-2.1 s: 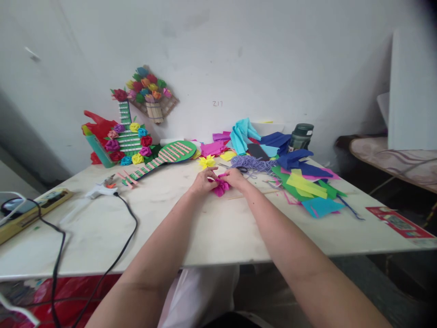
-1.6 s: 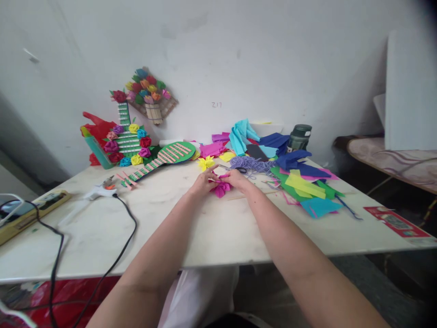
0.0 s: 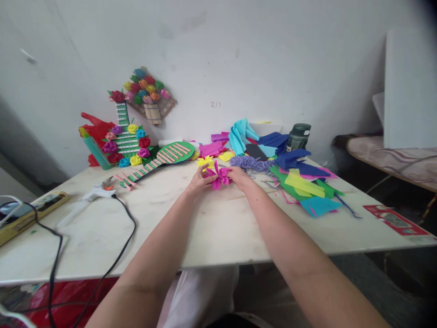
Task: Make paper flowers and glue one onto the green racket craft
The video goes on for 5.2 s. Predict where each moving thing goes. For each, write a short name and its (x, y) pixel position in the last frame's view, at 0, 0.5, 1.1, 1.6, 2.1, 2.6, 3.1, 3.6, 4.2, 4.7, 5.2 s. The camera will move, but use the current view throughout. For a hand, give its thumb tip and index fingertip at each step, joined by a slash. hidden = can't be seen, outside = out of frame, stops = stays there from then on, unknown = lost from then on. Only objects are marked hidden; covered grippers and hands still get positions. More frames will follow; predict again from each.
left hand: (218, 176)/(212, 165) (218, 181)/(217, 177) (219, 182)/(216, 175) (217, 176)/(214, 174) (216, 177)/(210, 171) (217, 178)/(211, 173) stops

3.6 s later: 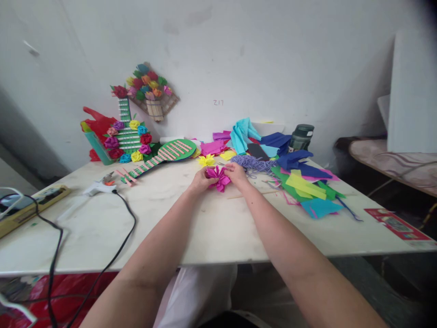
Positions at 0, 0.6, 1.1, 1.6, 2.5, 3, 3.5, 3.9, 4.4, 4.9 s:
right hand: (224, 171)/(223, 166) (223, 170)/(222, 172) (222, 174)/(223, 173) (221, 175)/(221, 174) (221, 175)/(221, 176) (221, 176)/(221, 176) (219, 179)/(220, 178) (222, 178)/(220, 177) (223, 180)/(219, 179) (220, 182)/(219, 181)

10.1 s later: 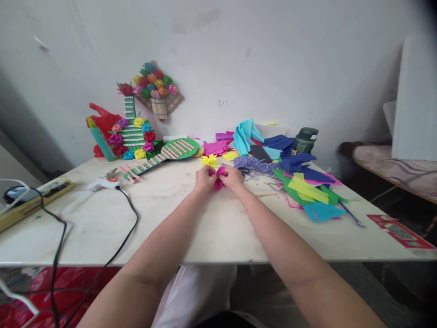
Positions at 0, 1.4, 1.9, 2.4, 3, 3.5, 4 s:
left hand: (214, 175)/(215, 173) (214, 177)/(219, 173) (215, 176)/(220, 172) (215, 173)/(215, 170) (218, 178)/(219, 173) (222, 177)/(215, 164) (222, 169)/(218, 169)
right hand: (220, 175)/(219, 174) (221, 177)/(217, 176) (220, 175)/(218, 176) (219, 176)/(214, 178) (223, 169)/(223, 166) (222, 172)/(222, 176) (222, 167)/(221, 171)

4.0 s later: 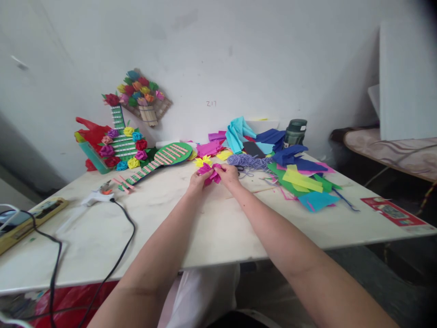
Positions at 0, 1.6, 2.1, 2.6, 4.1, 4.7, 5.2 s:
magenta paper flower: (210, 174) (211, 177) (214, 179) (217, 180) (214, 179) stops

